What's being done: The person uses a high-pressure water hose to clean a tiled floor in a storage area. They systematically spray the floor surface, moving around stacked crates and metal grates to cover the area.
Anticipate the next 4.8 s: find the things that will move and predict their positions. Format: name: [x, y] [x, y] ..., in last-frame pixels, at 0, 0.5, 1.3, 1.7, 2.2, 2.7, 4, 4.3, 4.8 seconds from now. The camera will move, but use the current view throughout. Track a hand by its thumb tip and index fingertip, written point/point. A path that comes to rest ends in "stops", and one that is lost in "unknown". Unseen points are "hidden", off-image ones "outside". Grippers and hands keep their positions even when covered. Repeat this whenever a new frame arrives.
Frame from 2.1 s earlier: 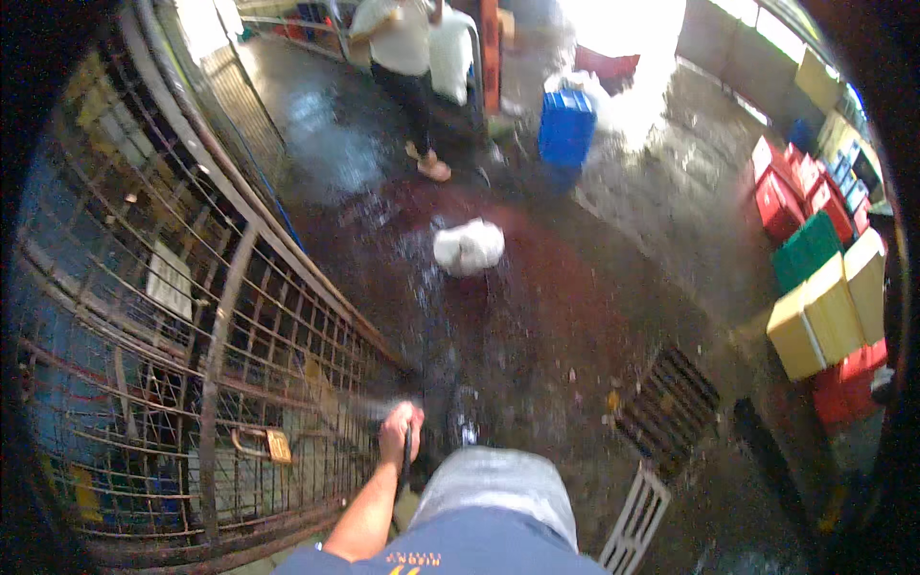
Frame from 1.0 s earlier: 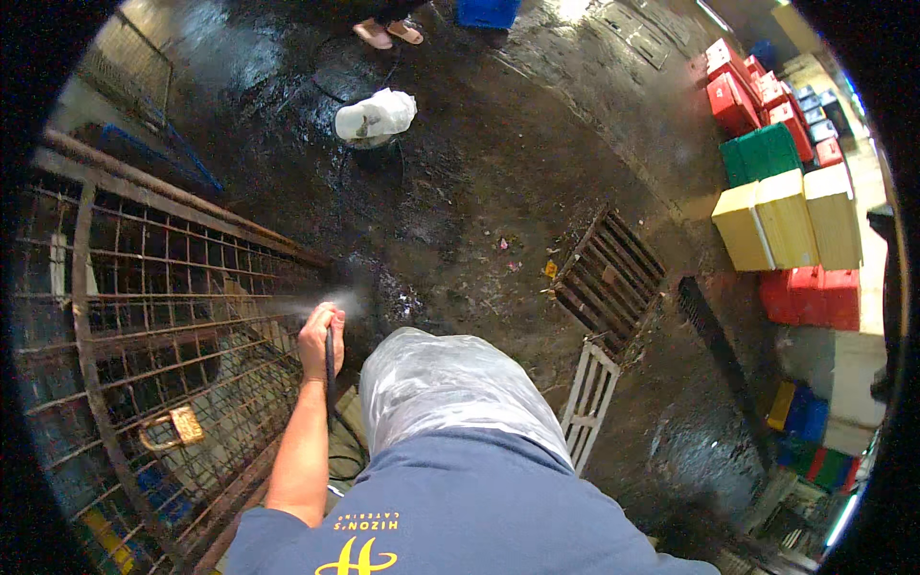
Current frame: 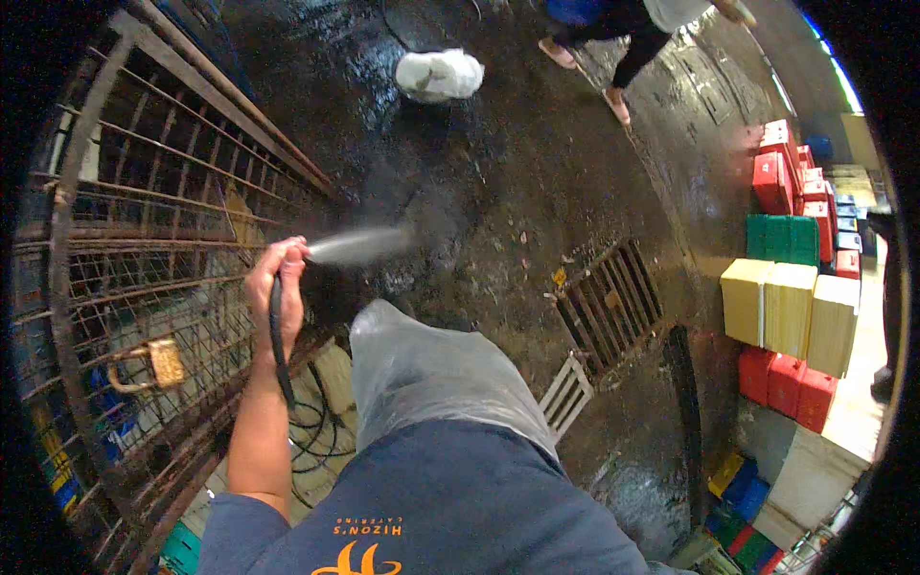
black water hose with nozzle: [276, 316] [303, 247] [264, 59] [242, 33] [226, 65] [242, 38] [320, 70] [344, 42] outside
black bucket with white plastic bag: [438, 78] [438, 78] [438, 78] [438, 78] [445, 105] [442, 96] [305, 79] [282, 105] [277, 109]
left hand: [294, 248]/[304, 252] [321, 172]/[322, 177] [264, 30]/[271, 39] [239, 11]/[245, 21] [219, 63]/[226, 74] [232, 42]/[241, 52] [297, 84]/[295, 84] [325, 56]/[322, 58] [333, 8]/[345, 14]
right hand: [512, 464]/[510, 465] [535, 397]/[532, 399] [480, 134]/[481, 138] [458, 81]/[462, 83] [426, 65]/[439, 69] [428, 63]/[435, 64] [309, 67]/[316, 64] [280, 92]/[284, 89] [263, 88]/[255, 91]

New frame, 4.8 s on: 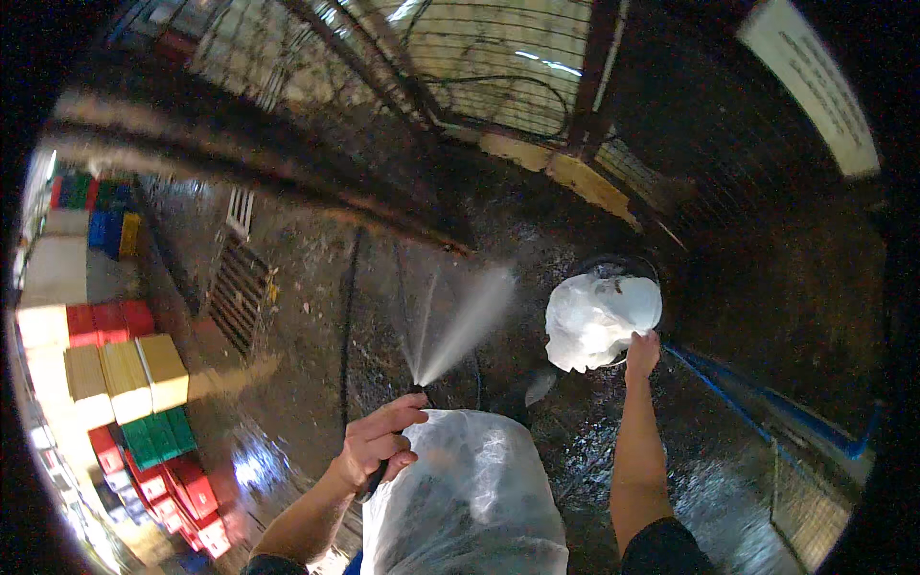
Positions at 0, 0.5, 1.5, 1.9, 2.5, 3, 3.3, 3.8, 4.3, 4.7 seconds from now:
black water hose with nozzle: [377, 477] outside [587, 556] [595, 555] [624, 521] [593, 525] [556, 537] [531, 534] [508, 549] [479, 545]
left hand: [423, 455]/[403, 447] [390, 566]/[395, 550] [540, 549]/[538, 559] [569, 553]/[568, 558] [604, 518]/[603, 518] [565, 515]/[563, 517] [515, 529]/[515, 535] [480, 520]/[464, 508] [475, 530]/[465, 523] [447, 521]/[438, 510]
right hand: [634, 333]/[646, 325] [451, 359]/[446, 357] [571, 431]/[570, 424] [577, 508]/[579, 499] [609, 502]/[623, 478] [584, 495]/[601, 474] [568, 521]/[576, 494] [549, 526]/[568, 497] [504, 549]/[516, 524] [467, 552]/[480, 531]

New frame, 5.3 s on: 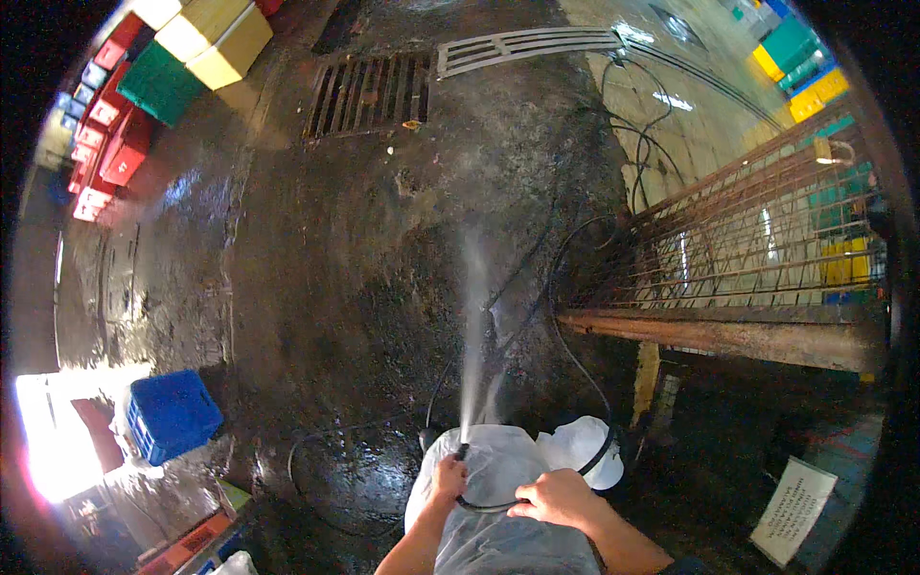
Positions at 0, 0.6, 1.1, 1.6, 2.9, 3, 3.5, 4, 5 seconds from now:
black water hose with nozzle: [476, 507] [469, 483] [440, 491] [443, 496] [454, 487] [455, 490] [479, 463] [441, 431] [407, 502]
left hand: [463, 462]/[466, 461] [434, 430]/[432, 421] [394, 426]/[386, 411] [393, 442]/[387, 427] [411, 426]/[406, 409] [420, 431]/[419, 417] [431, 394]/[426, 379] [398, 366]/[392, 346] [276, 446]/[278, 425]
right hand: [511, 516]/[529, 501] [514, 492]/[530, 482] [495, 502]/[502, 490] [496, 511]/[504, 495] [517, 514]/[526, 489] [521, 516]/[530, 490] [541, 494]/[549, 474] [520, 468]/[527, 458] [478, 478]/[474, 458]

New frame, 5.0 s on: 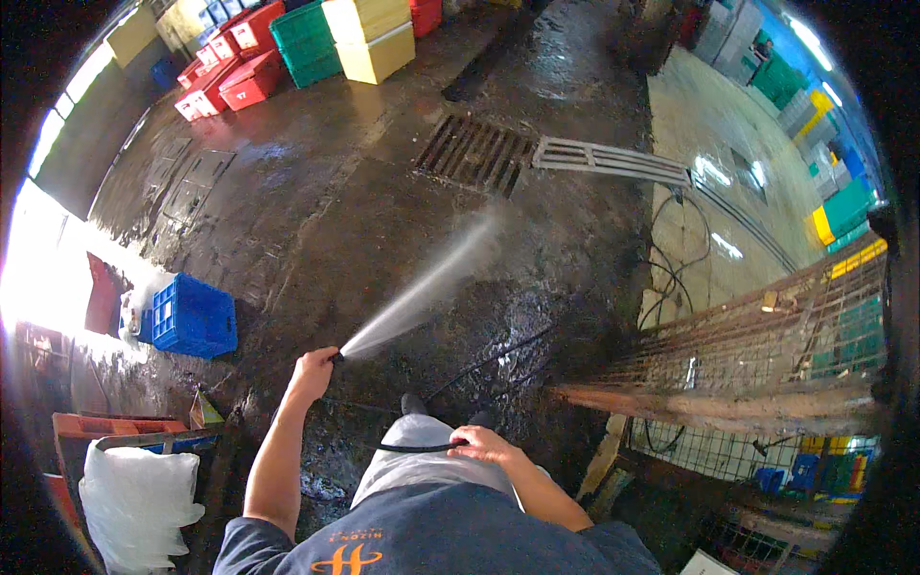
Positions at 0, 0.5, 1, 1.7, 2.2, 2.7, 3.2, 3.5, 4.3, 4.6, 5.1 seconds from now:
black water hose with nozzle: [395, 448] [331, 435] [350, 421] [429, 417] [432, 427] [410, 443] [360, 423] [343, 445] [350, 371] [352, 359] [373, 357]
left hand: [326, 367]/[333, 355] [279, 413]/[284, 400] [315, 402]/[322, 391] [391, 375]/[397, 363] [389, 344]/[399, 332] [385, 347]/[390, 332] [293, 338]/[301, 325] [230, 417]/[235, 405] [297, 345]/[303, 338] [306, 331]/[312, 323] [332, 343]/[340, 337]
right hand: [451, 455]/[453, 442] [405, 429]/[409, 419] [411, 410]/[415, 402] [512, 416]/[520, 406] [503, 344]/[499, 343] [461, 368]/[456, 369] [462, 405]/[464, 412] [486, 369]/[498, 378] [503, 308]/[515, 328] [510, 300]/[518, 323] [524, 297]/[525, 312]

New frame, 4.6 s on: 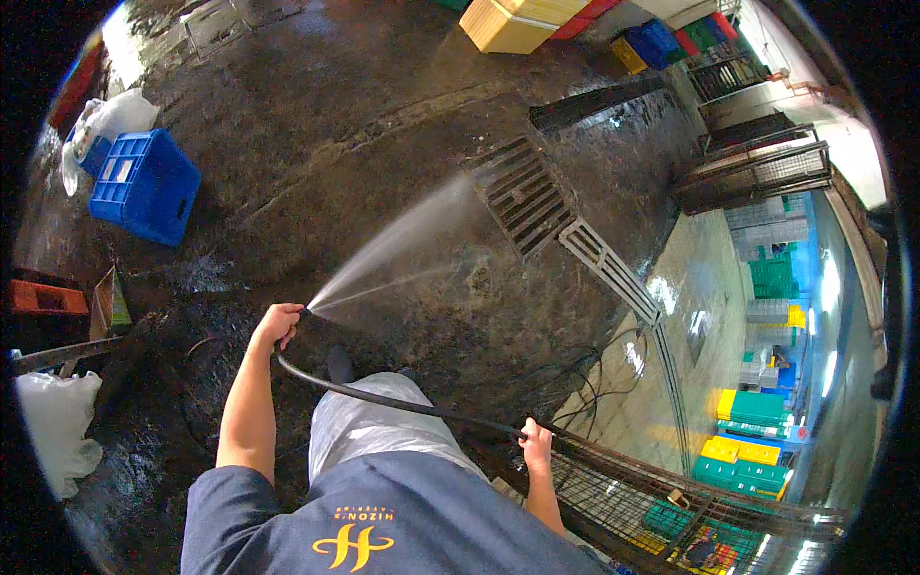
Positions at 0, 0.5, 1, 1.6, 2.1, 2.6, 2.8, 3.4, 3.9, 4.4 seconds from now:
black water hose with nozzle: [351, 392] [375, 401] [275, 454] [308, 324] [368, 234] [327, 184] [310, 166] [361, 102] [394, 104] [317, 77]
left hand: [296, 319]/[303, 308] [325, 352]/[333, 344] [202, 422]/[201, 409] [239, 264]/[247, 253] [332, 163]/[337, 162] [256, 149]/[261, 151] [253, 128]/[258, 127] [347, 69]/[355, 74] [386, 66]/[392, 71] [254, 66]/[257, 70]
right hand: [529, 419]/[522, 435] [538, 420]/[534, 432] [445, 381]/[448, 396] [482, 344]/[478, 367] [517, 311]/[506, 331] [490, 222]/[485, 248] [470, 191]/[465, 217] [476, 169]/[466, 186] [485, 189]/[492, 192] [464, 104]/[457, 124]

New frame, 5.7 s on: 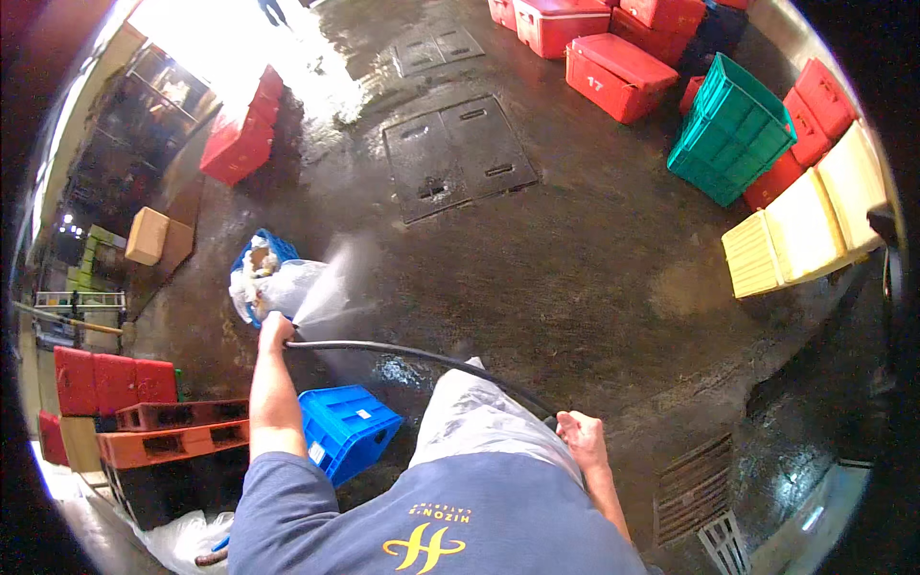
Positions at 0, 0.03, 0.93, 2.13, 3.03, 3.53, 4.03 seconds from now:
black water hose with nozzle: [391, 349] [389, 345] [350, 212] [405, 256] [466, 291] [518, 254] [570, 180]
left hand: [289, 331]/[289, 330] [289, 323]/[289, 322] [359, 155]/[370, 155] [429, 184]/[441, 187] [470, 209]/[476, 207] [548, 189]/[555, 190] [613, 126]/[619, 129]
right hand: [564, 416]/[565, 433] [555, 409]/[558, 427] [439, 319]/[443, 349] [473, 385]/[469, 399] [552, 439]/[540, 457] [587, 403]/[570, 417] [600, 343]/[582, 359]

